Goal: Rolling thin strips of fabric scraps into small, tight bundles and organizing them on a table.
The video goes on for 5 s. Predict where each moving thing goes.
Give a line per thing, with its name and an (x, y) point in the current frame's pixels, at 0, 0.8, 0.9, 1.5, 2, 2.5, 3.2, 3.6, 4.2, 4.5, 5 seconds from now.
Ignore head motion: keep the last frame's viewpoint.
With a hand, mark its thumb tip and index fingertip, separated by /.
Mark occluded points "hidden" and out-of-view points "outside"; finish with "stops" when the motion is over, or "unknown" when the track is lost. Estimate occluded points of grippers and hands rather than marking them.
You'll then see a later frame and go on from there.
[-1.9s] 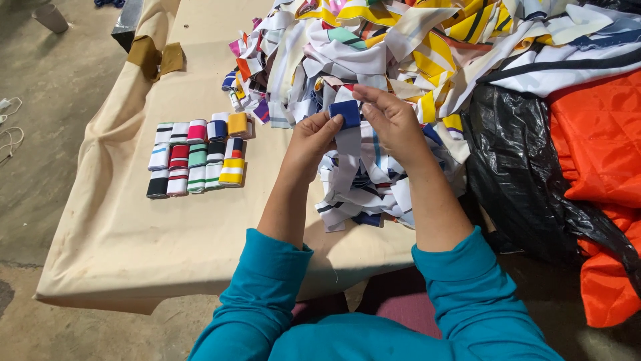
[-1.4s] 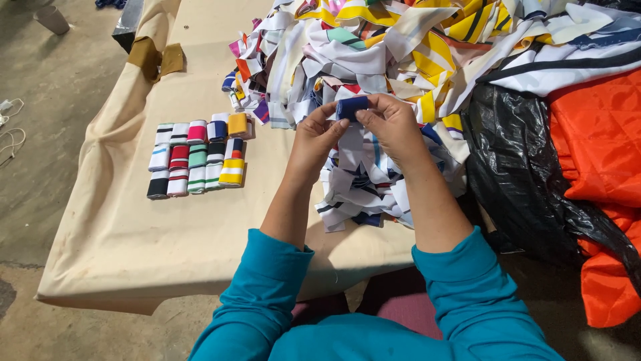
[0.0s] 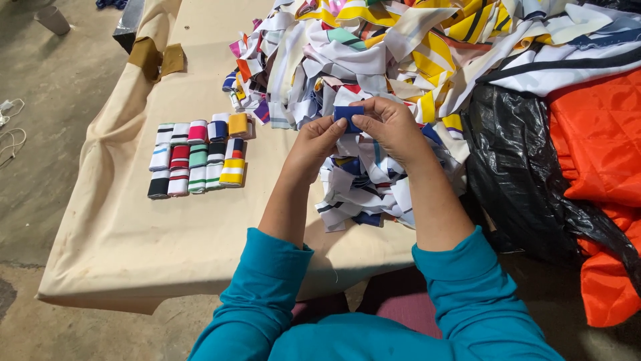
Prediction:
navy and white fabric roll: (349, 117) (347, 111) (349, 112) (343, 122) (343, 119) (344, 120) (340, 116) (347, 115) (349, 118) (319, 122) (156, 141)
left hand: (347, 122)/(352, 120) (343, 122)/(350, 114) (348, 123)/(355, 114) (329, 121)/(339, 103) (340, 126)/(335, 93) (338, 128)/(333, 97) (335, 118)/(322, 84) (346, 121)/(345, 99) (345, 122)/(346, 116) (315, 124)/(316, 119) (153, 145)/(154, 141)
right hand: (349, 118)/(349, 109) (356, 109)/(347, 101) (352, 115)/(348, 107) (354, 130)/(345, 114) (355, 116)/(351, 97) (351, 129)/(346, 110) (352, 112)/(348, 101) (345, 121)/(348, 118) (345, 118)/(346, 113) (354, 108)/(353, 100) (355, 107)/(354, 100)

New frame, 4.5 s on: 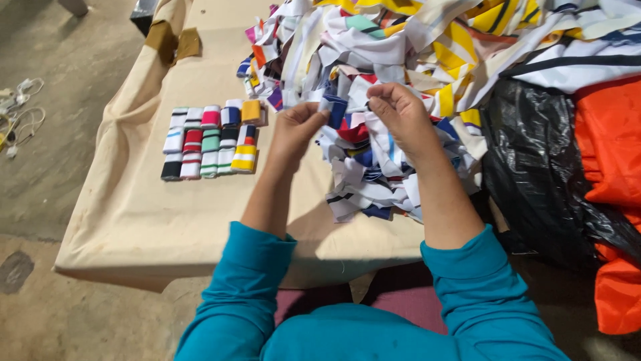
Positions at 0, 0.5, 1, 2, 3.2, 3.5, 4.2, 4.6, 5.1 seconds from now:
navy and white fabric roll: (334, 110) (170, 124) (176, 125) (191, 137) (138, 139) (135, 152) (195, 135) (210, 135) (192, 125)
left hand: (330, 113)/(331, 108) (167, 127)/(168, 123) (172, 129)/(172, 124) (186, 138)/(181, 132) (132, 140)/(129, 135) (127, 155)/(128, 149) (191, 134)/(192, 127) (206, 135)/(207, 128) (186, 127)/(184, 118)

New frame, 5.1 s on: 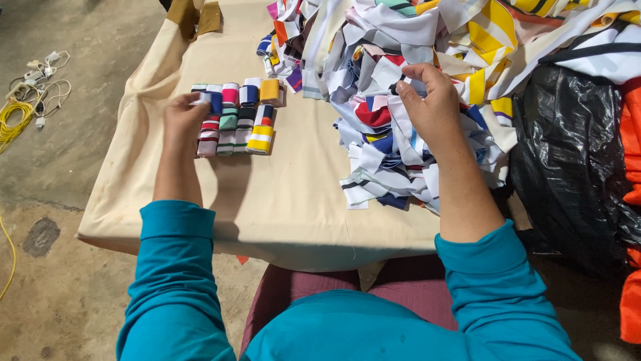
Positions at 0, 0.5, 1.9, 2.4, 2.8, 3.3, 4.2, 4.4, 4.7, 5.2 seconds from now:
navy and white fabric roll: (212, 102) (205, 115) (206, 115) (212, 118) (213, 119) (214, 116) (206, 118) stops
left hand: (207, 104)/(205, 95) (200, 113)/(195, 110) (201, 115)/(195, 108) (203, 119)/(203, 123) (202, 117)/(208, 111) (226, 122)/(220, 124) (158, 79)/(173, 79) (248, 60)/(247, 41) (368, 70)/(372, 58) (371, 87)/(385, 103)
right hand: (400, 83)/(404, 72) (400, 85)/(402, 73) (400, 86)/(403, 74) (401, 86)/(404, 74) (400, 87)/(404, 74) (400, 86)/(404, 74) (409, 75)/(411, 68) (447, 55)/(447, 54) (452, 78)/(447, 74) (404, 116)/(407, 121)

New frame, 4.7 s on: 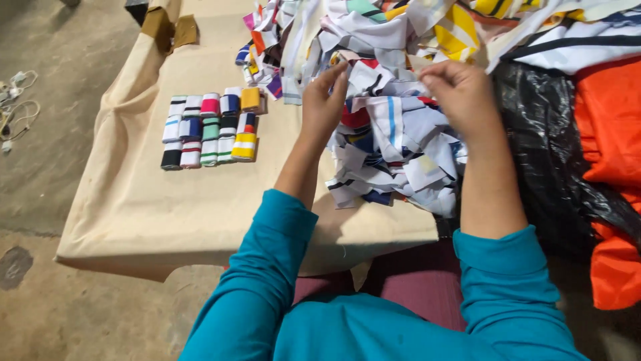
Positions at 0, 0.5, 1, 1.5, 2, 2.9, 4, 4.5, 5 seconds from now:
white fabric strip with light blue stripe: (389, 124) (380, 129) (343, 132) (283, 114) (381, 72) (365, 118) (355, 118) (348, 126) (349, 121)
left hand: (345, 74)/(348, 63) (349, 90)/(364, 104) (340, 77)/(368, 77) (137, 51)/(136, 26) (367, 92)/(372, 50) (367, 101)/(367, 102) (347, 101)/(353, 106) (336, 95)/(348, 99) (349, 103)/(351, 90)
right hand: (424, 77)/(419, 75) (383, 116)/(386, 120) (375, 169)/(366, 170) (435, 193)/(437, 202) (365, 88)/(380, 60) (381, 85)/(378, 82) (365, 94)/(360, 88) (361, 110)/(350, 105) (375, 92)/(361, 75)

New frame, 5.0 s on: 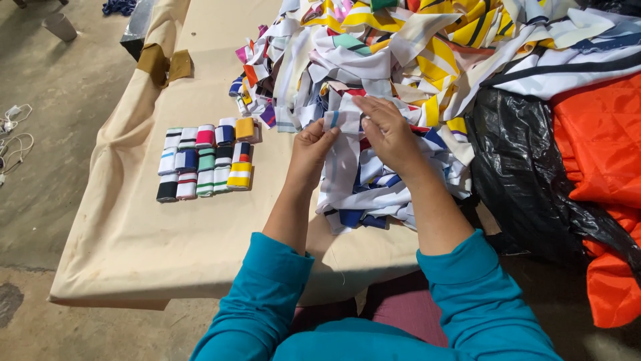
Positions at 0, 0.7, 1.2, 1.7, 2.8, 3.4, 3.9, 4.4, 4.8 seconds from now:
left hand: (341, 128)/(342, 117) (345, 130)/(342, 107) (347, 133)/(343, 107) (357, 140)/(360, 142) (339, 132)/(345, 125) (346, 130)/(341, 100) (354, 134)/(358, 143) (341, 131)/(344, 141) (327, 129)/(338, 131)
right hand: (365, 119)/(351, 103) (359, 123)/(368, 127) (361, 118)/(368, 109) (360, 120)/(363, 119) (347, 140)/(342, 132) (351, 133)/(352, 120) (357, 123)/(360, 123) (346, 135)/(352, 129) (348, 142)/(343, 137)

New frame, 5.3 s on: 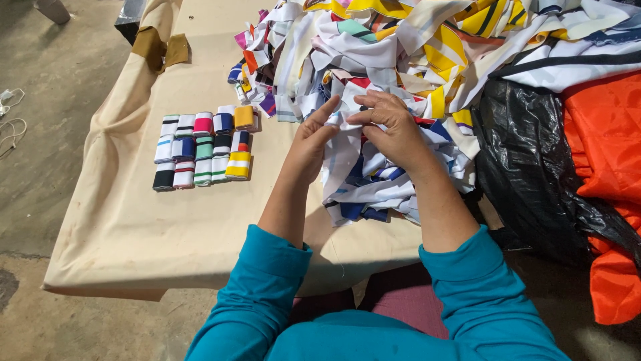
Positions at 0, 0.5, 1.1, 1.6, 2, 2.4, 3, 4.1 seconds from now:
left hand: (338, 124)/(337, 95) (341, 125)/(338, 100) (356, 130)/(356, 108) (344, 120)/(348, 131) (315, 101)/(336, 114) (343, 123)/(346, 119) (349, 126)/(353, 136) (352, 124)/(356, 116)
right hand: (361, 126)/(348, 121) (365, 118)/(352, 105) (358, 121)/(361, 116) (349, 129)/(351, 121) (352, 128)/(345, 121) (366, 108)/(358, 94) (357, 115)/(361, 114) (355, 122)/(357, 109)

